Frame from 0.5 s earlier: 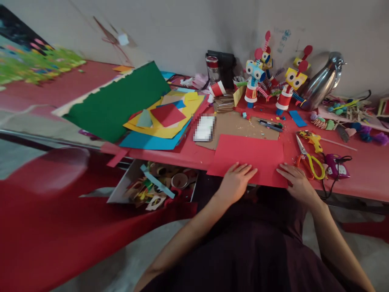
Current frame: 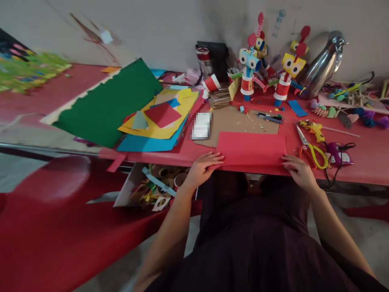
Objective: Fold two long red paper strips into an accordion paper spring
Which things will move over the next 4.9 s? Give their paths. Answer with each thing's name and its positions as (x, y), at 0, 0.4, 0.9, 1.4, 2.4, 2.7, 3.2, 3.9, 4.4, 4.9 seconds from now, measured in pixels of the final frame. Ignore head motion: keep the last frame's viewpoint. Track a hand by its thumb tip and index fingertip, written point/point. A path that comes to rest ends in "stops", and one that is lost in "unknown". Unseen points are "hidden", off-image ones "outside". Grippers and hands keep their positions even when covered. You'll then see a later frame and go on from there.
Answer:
red paper sheet: (252, 151) (250, 146) (251, 144) (250, 145) (249, 145) (250, 144) (249, 144) (247, 144) (249, 144) (251, 145)
left hand: (216, 164)/(224, 162) (220, 144)/(219, 148) (222, 140)/(219, 142) (223, 138)/(219, 141) (222, 139)/(222, 136) (222, 137)/(222, 137) (223, 137)/(225, 135) (230, 139)/(227, 136) (247, 147)/(229, 133) (249, 149)/(235, 133)
right hand: (288, 166)/(281, 165) (282, 147)/(282, 149) (281, 145)/(283, 144) (281, 145)/(280, 143) (281, 144)/(280, 141) (281, 144)/(280, 141) (281, 144)/(280, 141) (277, 148)/(262, 140) (255, 150)/(259, 139) (259, 152)/(259, 140)

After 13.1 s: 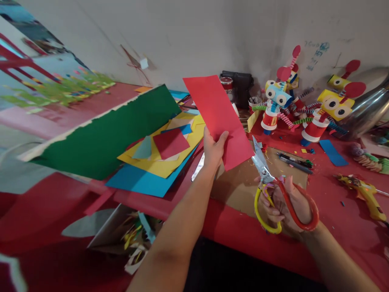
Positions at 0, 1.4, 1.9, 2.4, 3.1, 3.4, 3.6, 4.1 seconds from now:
red paper sheet: (218, 120) (225, 119) (228, 122) (230, 127) (238, 133) (243, 134) (240, 132) (242, 142)
scissors with red and yellow handles: (269, 180) (270, 179) (269, 178) (270, 177) stops
left hand: (228, 130)/(215, 117) (239, 138)/(222, 117) (237, 137)/(222, 118) (239, 140)/(224, 118) (247, 146)/(233, 125) (250, 148)/(237, 129) (249, 147)/(235, 128) (243, 138)/(240, 138)
right hand: (286, 174)/(254, 181) (291, 175)/(256, 181) (291, 175)/(256, 182) (291, 176)/(262, 188) (293, 175)/(267, 191) unknown

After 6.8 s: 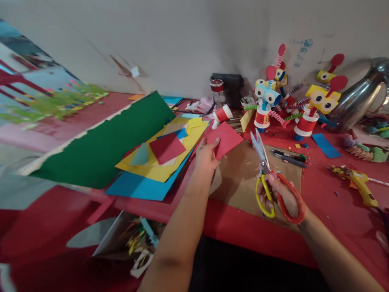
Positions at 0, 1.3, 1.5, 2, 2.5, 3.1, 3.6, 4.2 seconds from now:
red paper sheet: (224, 140) (218, 136) (218, 137) (228, 139) (225, 137) (218, 133) (225, 137) (233, 144)
scissors with red and yellow handles: (267, 170) (257, 179) (257, 179) (262, 175) (269, 170) (256, 180) (256, 179) (266, 172)
left hand: (220, 135)/(207, 128) (214, 134)/(210, 131) (215, 134)/(210, 131) (226, 138)/(213, 122) (224, 137)/(208, 118) (217, 134)/(202, 121) (224, 137)/(210, 122) (233, 148)/(222, 124)
right hand: (267, 175)/(257, 175) (273, 182)/(245, 181) (272, 180)/(246, 181) (282, 170)/(250, 178) (288, 167)/(255, 172) (270, 180)/(245, 187) (270, 177)/(244, 183) (287, 168)/(252, 176)

